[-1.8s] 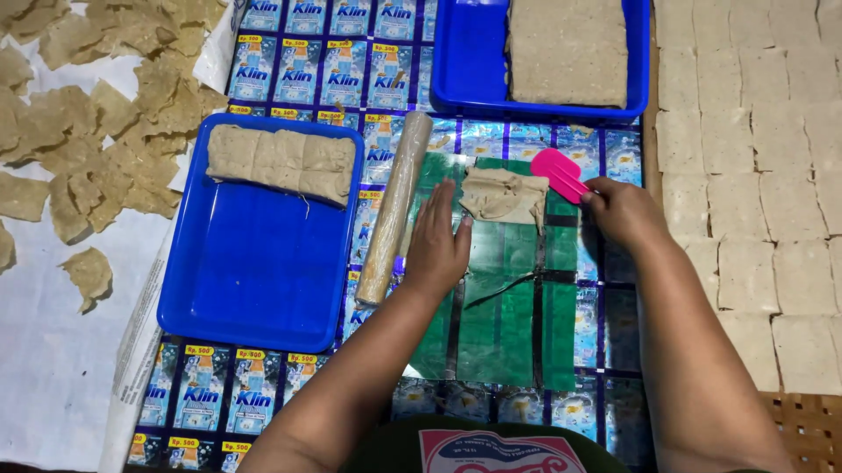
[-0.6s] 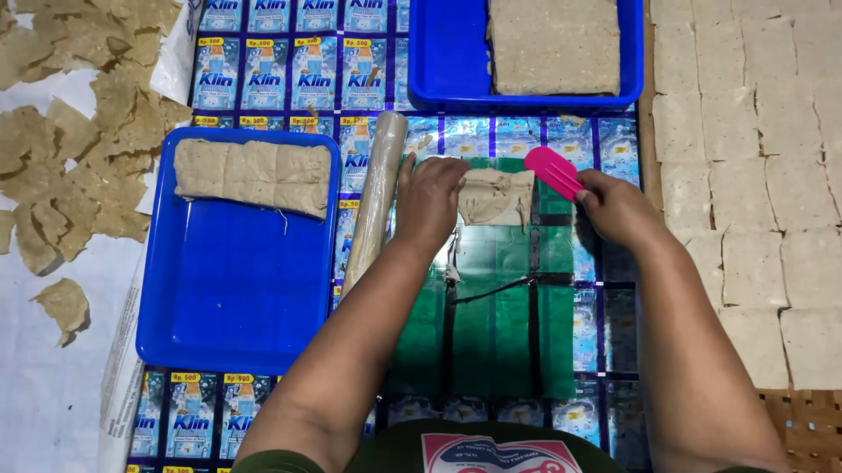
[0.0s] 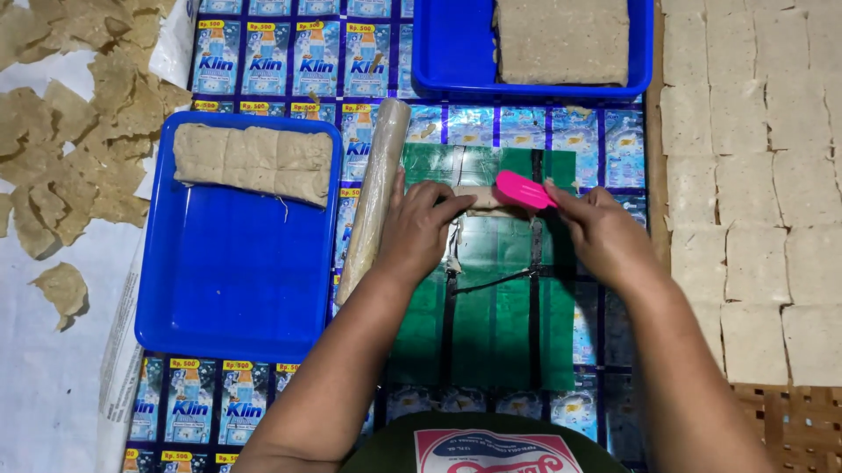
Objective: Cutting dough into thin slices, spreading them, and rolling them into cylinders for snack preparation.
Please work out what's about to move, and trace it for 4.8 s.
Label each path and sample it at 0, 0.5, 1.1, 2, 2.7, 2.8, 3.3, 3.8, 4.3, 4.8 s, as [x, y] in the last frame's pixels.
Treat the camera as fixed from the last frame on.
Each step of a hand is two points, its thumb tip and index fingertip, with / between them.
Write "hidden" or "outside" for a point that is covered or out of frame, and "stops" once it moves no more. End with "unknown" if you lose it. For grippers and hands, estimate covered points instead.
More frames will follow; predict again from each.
pink plastic spatula: [542, 198] [493, 200] [484, 317] stops
plastic-wrapped pipe rolling pin: [374, 200] [380, 198] [436, 213] [474, 197] [477, 220] [476, 226] [475, 253] [475, 207] [474, 216] [472, 256]
worked lump of beige dough: [489, 198] [499, 201] [497, 207] [499, 205] [494, 211] [492, 214] [491, 228] [494, 235] [490, 222] [486, 224]
left hand: [452, 214]/[469, 204] [406, 214]/[390, 175] [428, 248]/[437, 190] [454, 151]/[445, 171] [450, 190]/[444, 161] [449, 207]/[440, 180] [448, 250]/[440, 217] [452, 150]/[438, 110] [446, 190]/[430, 148] [444, 276]/[431, 238]
right hand: [570, 222]/[546, 196] [514, 237]/[489, 195] [535, 234]/[538, 230] [550, 164]/[557, 159] [538, 198]/[547, 159] [534, 215]/[545, 176] [523, 256]/[547, 212] [535, 156]/[553, 112] [525, 187]/[544, 149] [514, 282]/[546, 238]

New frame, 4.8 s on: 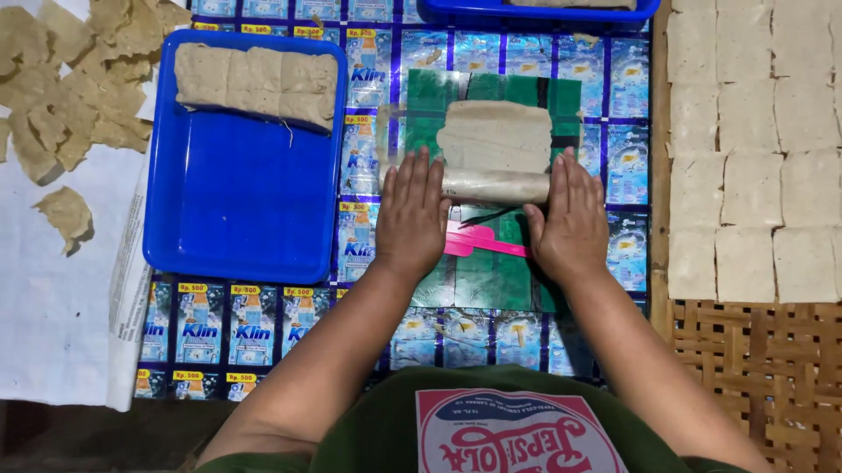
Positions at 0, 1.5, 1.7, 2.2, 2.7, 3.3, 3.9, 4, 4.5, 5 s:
pink plastic spatula: [487, 242] [487, 242] [487, 238] [526, 245] [543, 224] [543, 190] [524, 162] [496, 195] [467, 223] [468, 173]
plastic-wrapped pipe rolling pin: [479, 184] [478, 172] [483, 156] [408, 124] stops
left hand: [451, 200]/[439, 159] [450, 189]/[452, 147] [441, 211]/[425, 169] [425, 211]/[401, 171] stops
right hand: [522, 206]/[557, 159] [527, 180]/[554, 133] [494, 254]/[490, 223] [521, 265]/[533, 265] [538, 239]/[550, 242] [540, 203]/[550, 206] [522, 173]/[534, 175] [493, 208]/[504, 207] [460, 241]/[475, 234] [463, 187]/[478, 181]

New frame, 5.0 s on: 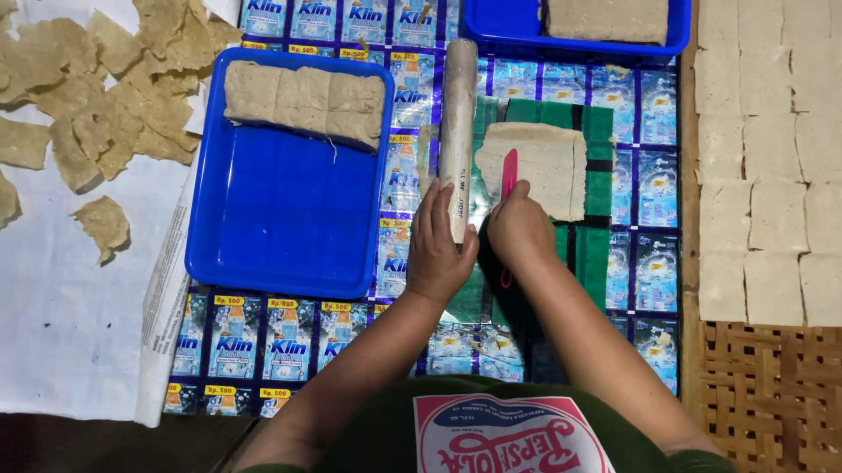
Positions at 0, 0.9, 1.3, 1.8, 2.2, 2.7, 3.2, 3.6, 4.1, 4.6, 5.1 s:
pink plastic spatula: [508, 192] [632, 163] [601, 157] [548, 155] [614, 197] [602, 205] [543, 203] [641, 225] [605, 227] [623, 175] [589, 232]
right hand: [505, 205]/[517, 200] [633, 163]/[636, 162] [604, 162]/[604, 164] [545, 161]/[545, 160] [616, 204]/[616, 204] [603, 214]/[600, 210] [543, 213]/[537, 206] [631, 228]/[647, 197] [600, 226]/[604, 205] [627, 196]/[624, 168] [587, 251]/[600, 241]

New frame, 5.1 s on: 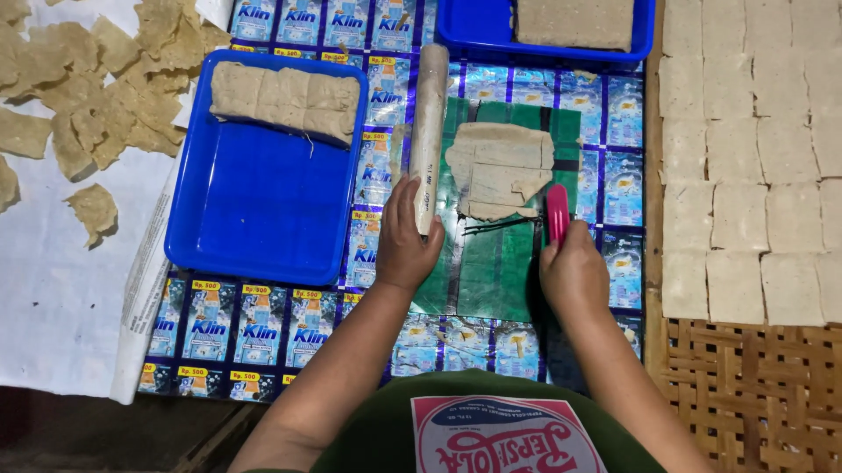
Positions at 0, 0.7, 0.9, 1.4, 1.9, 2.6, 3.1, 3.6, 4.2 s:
pink plastic spatula: [558, 229] [520, 211] [522, 209] [550, 217] [592, 224] [578, 206] [567, 201] [583, 209] [583, 209]
thin rectangular dough slice: [504, 185] [504, 185] [504, 185] [504, 185] [504, 185] [513, 185] [480, 165] [570, 232] [837, 336]
left hand: [435, 217]/[419, 180] [437, 219]/[421, 183] [437, 220]/[419, 183] [436, 219]/[419, 182] [454, 223]/[450, 188] [526, 190]/[523, 179] [478, 154]/[464, 118] [533, 210]/[521, 183] [684, 299]/[683, 265]
right hand: [554, 247]/[568, 237] [511, 241]/[529, 193] [513, 226]/[530, 185] [547, 233]/[562, 204] [595, 228]/[600, 229] [578, 202]/[580, 214] [561, 205]/[571, 183] [605, 232]/[591, 222] outside/[825, 321]

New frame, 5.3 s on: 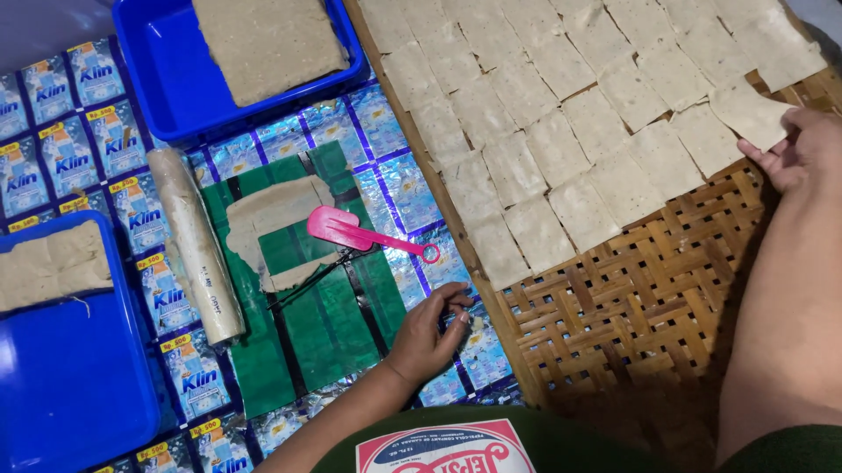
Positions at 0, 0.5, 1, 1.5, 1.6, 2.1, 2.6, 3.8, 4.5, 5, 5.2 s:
pink plastic spatula: [366, 236] [366, 236] [366, 236] [342, 242] [348, 250] [342, 248] [311, 260] [278, 311] [301, 258] [328, 236] [325, 231]
thin rectangular dough slice: [753, 116] [751, 119] [685, 153] hidden hidden hidden hidden hidden hidden hidden hidden
left hand: [464, 317]/[462, 286] [463, 320]/[463, 289] [441, 340]/[450, 306] [224, 326]/[210, 301] [219, 324]/[205, 298] [241, 323]/[211, 302] [227, 326]/[212, 303] [252, 330]/[186, 303] stops
right hand: [796, 112]/[787, 111] [809, 122]/[805, 120] [437, 226]/[446, 241] [376, 259]/[348, 246] [373, 260]/[353, 253] [344, 247]/[354, 245] [317, 269]/[322, 261] [297, 317]/[271, 304] [300, 282]/[315, 267] [323, 256]/[334, 245] [322, 250]/[332, 238]

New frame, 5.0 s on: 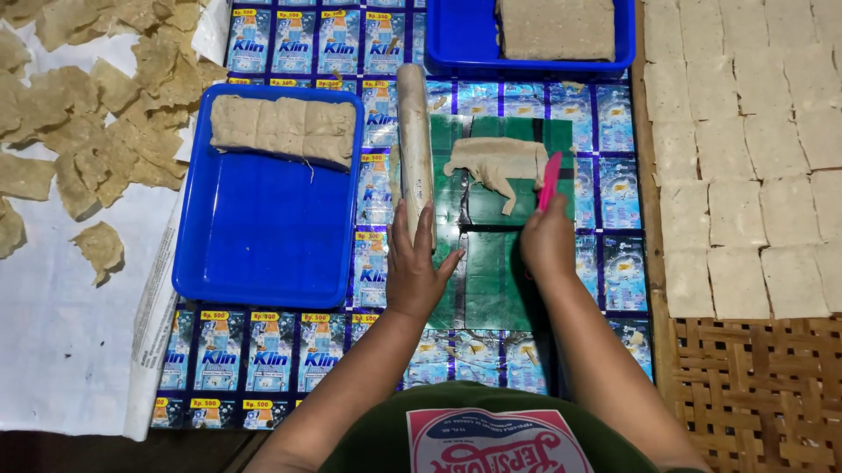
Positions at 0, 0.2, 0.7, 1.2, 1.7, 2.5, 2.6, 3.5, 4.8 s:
pink plastic spatula: [546, 197] [544, 192] [541, 172] [456, 169] [507, 174] [529, 174] [539, 153] [562, 140] [486, 229]
worked lump of beige dough: [497, 162] [495, 162] [495, 164] [501, 164] [517, 164] [515, 159] [513, 166] stops
left hand: [461, 251]/[429, 205] [462, 252]/[429, 205] [462, 253]/[429, 207] [440, 241]/[419, 207] [445, 241]/[422, 206] [442, 242]/[422, 207] [444, 241]/[423, 206] [444, 241]/[423, 205] [419, 223]/[391, 179]
right hand: [536, 213]/[547, 208] [538, 208]/[547, 201] [535, 198]/[548, 186] [457, 194]/[463, 181] [505, 194]/[516, 187] [535, 182]/[543, 178] [546, 166]/[549, 161] [581, 152]/[570, 145] [509, 249]/[479, 218]

